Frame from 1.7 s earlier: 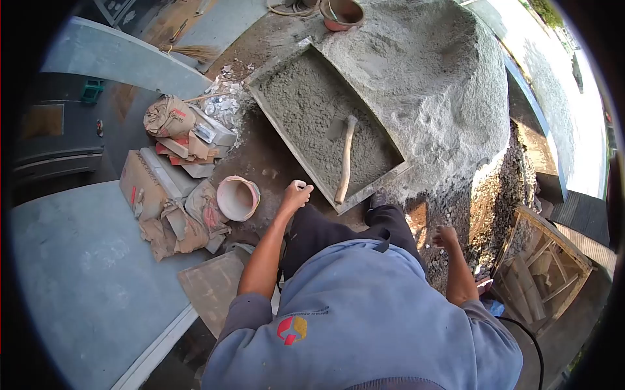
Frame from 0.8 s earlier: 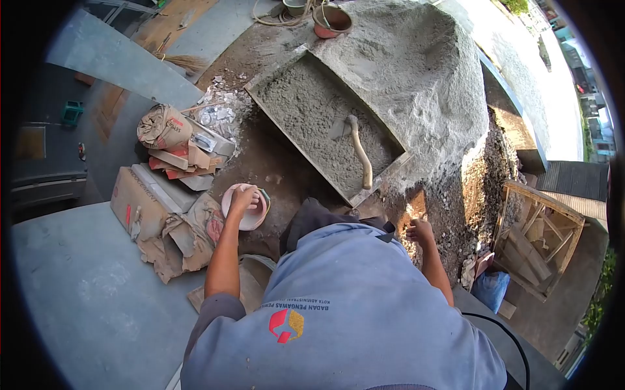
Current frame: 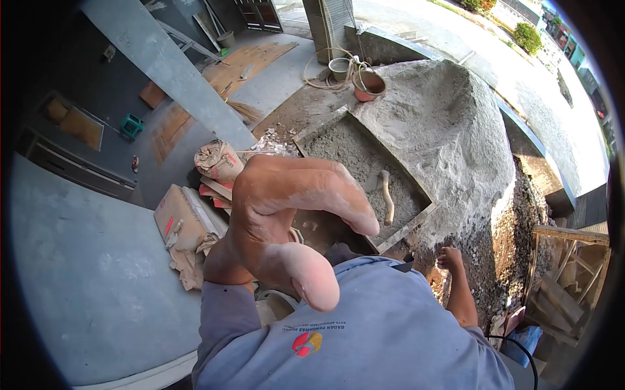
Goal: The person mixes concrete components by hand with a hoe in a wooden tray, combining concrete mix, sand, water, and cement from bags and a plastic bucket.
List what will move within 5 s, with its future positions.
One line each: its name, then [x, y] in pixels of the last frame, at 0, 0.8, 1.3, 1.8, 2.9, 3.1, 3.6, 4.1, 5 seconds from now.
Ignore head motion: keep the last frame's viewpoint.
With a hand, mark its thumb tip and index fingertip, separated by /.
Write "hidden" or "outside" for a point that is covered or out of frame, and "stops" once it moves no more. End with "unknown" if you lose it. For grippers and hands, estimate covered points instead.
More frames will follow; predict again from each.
pink plastic bucket with yellow handle: [294, 236] [294, 236] [294, 236] [294, 236] [294, 236] [294, 236] [278, 245] [261, 222] [257, 91]
wooden-handled hoe: [387, 196] [387, 196] [387, 196] [387, 196] [380, 195] [382, 196] [376, 202] [382, 181] [353, 170]
left hand: [320, 326]/[361, 219] [475, 314]/[451, 267] [295, 286]/[294, 294] [281, 254]/[282, 261] [276, 251]/[278, 258] [286, 250]/[290, 257] [289, 256]/[294, 256] [252, 242]/[249, 241] [239, 102]/[238, 101]
right hand: [442, 248]/[440, 250] [437, 257]/[435, 260] [435, 269]/[433, 274] [418, 226]/[417, 231] [371, 196]/[377, 205] [370, 188]/[372, 198] [363, 196]/[365, 197] [368, 176]/[371, 178] [346, 161]/[344, 164]

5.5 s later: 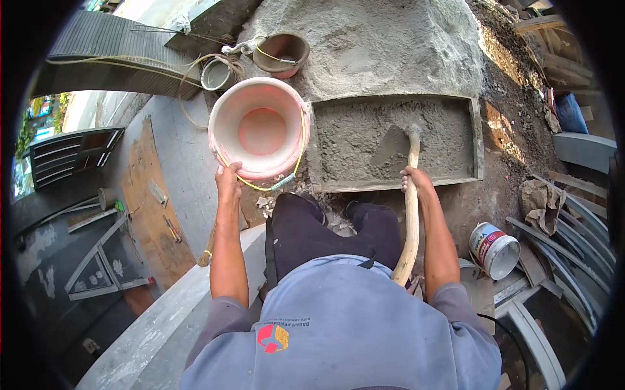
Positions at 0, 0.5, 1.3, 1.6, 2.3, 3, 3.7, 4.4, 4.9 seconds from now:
pink plastic bucket with yellow handle: [259, 130] [330, 58] [345, 59] stops
wooden-handled hoe: [411, 190] [366, 164] [360, 167] [355, 171] [375, 137] [361, 134] [363, 52] [252, 33] [291, 44]
left hand: [239, 162]/[235, 156] [307, 72]/[307, 70] [326, 67]/[324, 68] [322, 65]/[317, 71] [334, 158]/[327, 155] [355, 144]/[345, 144] [336, 12]/[325, 31] [192, 66]/[201, 61] [225, 117]/[228, 107]
right hand: [405, 169]/[402, 173] [364, 155]/[363, 158] [362, 152]/[360, 155] [358, 155]/[357, 156] [386, 135]/[383, 137] [358, 136]/[358, 138] [379, 71]/[382, 76] [277, 35]/[277, 36] [286, 38]/[287, 40]

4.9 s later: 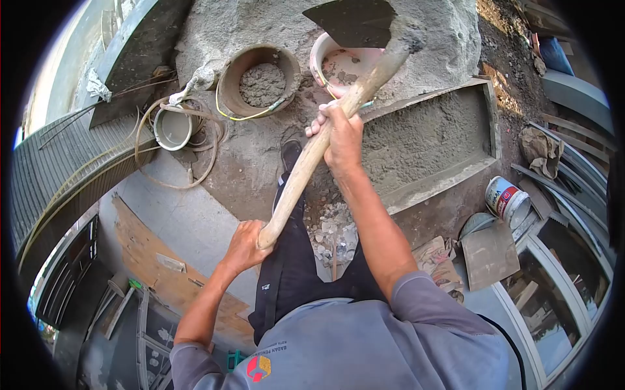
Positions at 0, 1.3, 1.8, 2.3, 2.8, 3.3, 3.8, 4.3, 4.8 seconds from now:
pink plastic bucket with yellow handle: [344, 64] [355, 57] [451, 110] [477, 134] [441, 120] [482, 222] [437, 236] stops
wooden-handled hoe: [337, 117] [404, 188] [404, 188] [404, 188] [404, 188] [404, 188] [417, 189] [390, 184] [372, 182]
left hand: [274, 248]/[265, 229] [371, 207]/[371, 203] [370, 206]/[367, 203] [371, 205]/[367, 205] [376, 205]/[368, 205] [360, 199]/[354, 199] [417, 204]/[398, 205] [301, 136]/[291, 145] [247, 111]/[228, 108]
right hand: [326, 108]/[327, 109] [353, 79]/[356, 79] [475, 144]/[469, 135] [482, 160]/[481, 151] [456, 148]/[450, 140] [474, 239]/[474, 239] [422, 239]/[425, 240] [406, 162]/[401, 167] [374, 155]/[375, 160]

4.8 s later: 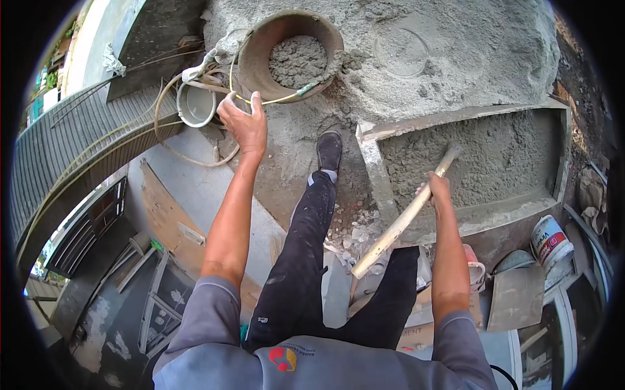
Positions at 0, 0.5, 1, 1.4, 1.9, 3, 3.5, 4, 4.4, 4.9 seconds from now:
wooden-handled hoe: [418, 203] [418, 204] [422, 204] [420, 208] [418, 208] [454, 215] [445, 239] [442, 228] [460, 253] [449, 307]
cement-stained red-brown bucket: [290, 57] [290, 57] [290, 57] [298, 57] [300, 129] [347, 210] [339, 205] stops
left hand: [262, 95]/[236, 91] [330, 50]/[306, 31] [257, 83]/[262, 91] [234, 55]/[240, 70] [202, 149]/[203, 179] [317, 229]/[322, 238] [399, 318]/[389, 297] [432, 299]/[421, 297] [462, 333]/[451, 323] outside/[419, 381]
right hand: [428, 172]/[428, 177] [428, 172]/[427, 177] [431, 170]/[430, 173] [431, 172]/[432, 175] [437, 171]/[437, 172] [439, 174]/[442, 176] [457, 210]/[456, 210] [450, 182]/[447, 184] [459, 202]/[459, 204] [462, 243]/[464, 245]

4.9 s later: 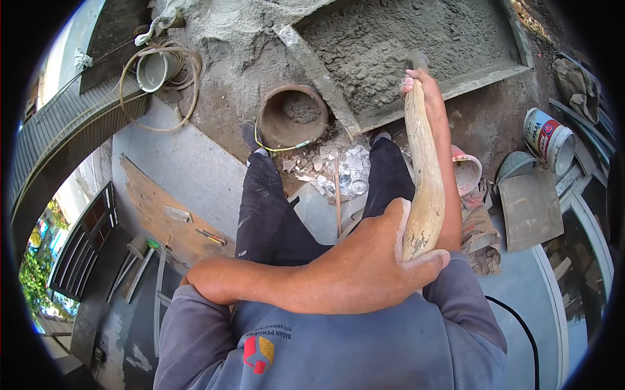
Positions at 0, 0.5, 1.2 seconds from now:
wooden-handled hoe: [418, 127] [269, 160] [438, 86]
left hand: [440, 259]/[412, 231] [209, 237]/[207, 224] [359, 185]/[354, 162]
right hand: [406, 70]/[412, 74] [289, 134]/[288, 137] [456, 50]/[455, 55]

